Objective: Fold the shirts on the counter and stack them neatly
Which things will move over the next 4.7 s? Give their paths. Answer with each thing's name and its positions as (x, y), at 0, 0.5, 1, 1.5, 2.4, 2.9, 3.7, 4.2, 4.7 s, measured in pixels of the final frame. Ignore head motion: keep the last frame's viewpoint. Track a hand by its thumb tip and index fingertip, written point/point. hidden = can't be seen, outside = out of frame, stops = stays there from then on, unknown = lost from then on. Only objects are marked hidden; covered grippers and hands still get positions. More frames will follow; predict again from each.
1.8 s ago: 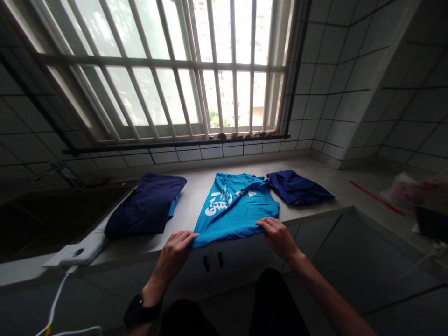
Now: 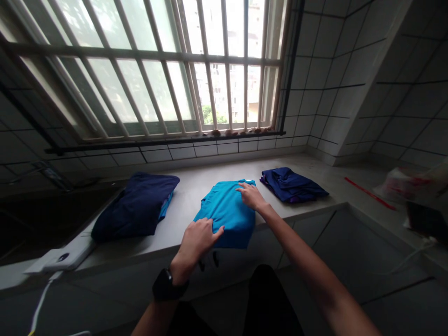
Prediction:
turquoise T-shirt with white print: (227, 211) (226, 214) (222, 207) (223, 208) (136, 196) (135, 197) stops
left hand: (221, 230)/(213, 227) (195, 241)/(211, 234) (204, 185)/(200, 171) (211, 216)/(206, 202) (124, 204)/(113, 198) (154, 194)/(155, 197) (160, 183)/(160, 187) (204, 215)/(205, 216) (203, 215)/(203, 215)
right hand: (244, 196)/(235, 193) (253, 233)/(237, 229) (251, 187)/(244, 177) (239, 211)/(240, 209) (135, 202)/(137, 193) (144, 209)/(144, 197) (246, 209)/(241, 206) (245, 207)/(243, 207) (248, 209)/(245, 206)

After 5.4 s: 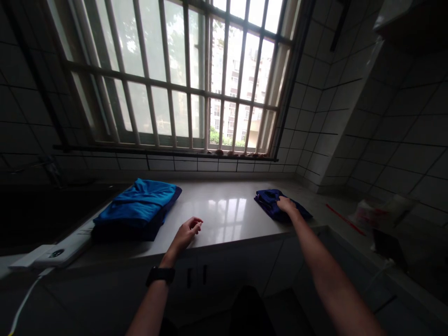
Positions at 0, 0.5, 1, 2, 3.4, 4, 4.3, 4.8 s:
navy polo shirt with striped collar: (276, 195) (271, 186) (218, 211) stops
left hand: (203, 223)/(202, 224) (204, 222)/(202, 223) (201, 219)/(198, 212) stops

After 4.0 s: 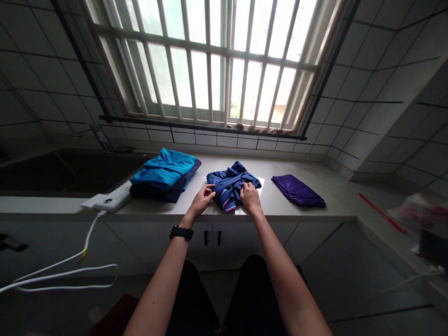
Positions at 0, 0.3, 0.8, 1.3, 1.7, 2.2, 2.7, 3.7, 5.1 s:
navy polo shirt with striped collar: (232, 185) (232, 184) (232, 184) (232, 185) (223, 207) (217, 208) (222, 194) (244, 211) (243, 212)
left hand: (216, 193)/(215, 187) (216, 193)/(215, 188) (216, 193)/(215, 187) (223, 197)/(218, 195) (207, 181)/(198, 184) (214, 162)/(202, 165) (205, 133)/(196, 139) (241, 203)/(241, 199) (224, 186)/(219, 181)
right hand: (243, 188)/(241, 185) (242, 189)/(241, 185) (243, 189)/(241, 185) (240, 189)/(241, 188) (235, 188)/(236, 189) (223, 199)/(223, 198) (254, 140)/(249, 133) (236, 187)/(231, 177) (239, 188)/(240, 182)

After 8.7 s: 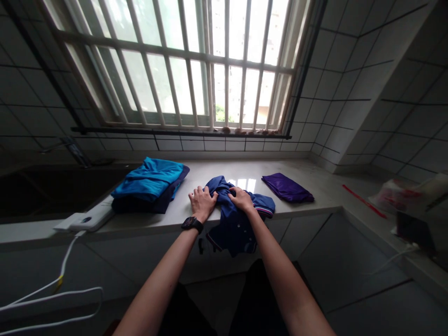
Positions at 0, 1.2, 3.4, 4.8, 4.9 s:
navy polo shirt with striped collar: (237, 215) (236, 215) (211, 208) (192, 209) (197, 203)
left hand: (214, 192)/(207, 191) (213, 193)/(206, 191) (156, 171)/(155, 181) unknown
right hand: (228, 195)/(227, 191) (228, 195)/(227, 191) (239, 187)/(239, 194) (231, 207)/(235, 204) (245, 178)/(251, 178)

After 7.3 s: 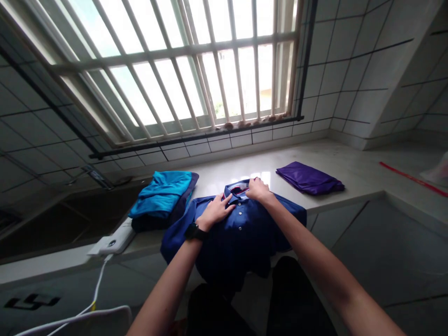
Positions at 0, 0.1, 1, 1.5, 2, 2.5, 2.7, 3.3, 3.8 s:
navy polo shirt with striped collar: (236, 233) (236, 232) (237, 218) (243, 219) (237, 216) (243, 219) stops
left hand: (230, 202)/(230, 192) (231, 203)/(232, 195) (188, 178)/(195, 177) (227, 195)/(223, 190) (170, 184)/(178, 180) (224, 194)/(223, 190) (226, 194)/(224, 190) (228, 193)/(227, 187) (228, 192)/(228, 187)
right hand: (246, 192)/(250, 181) (248, 201)/(251, 191) unknown

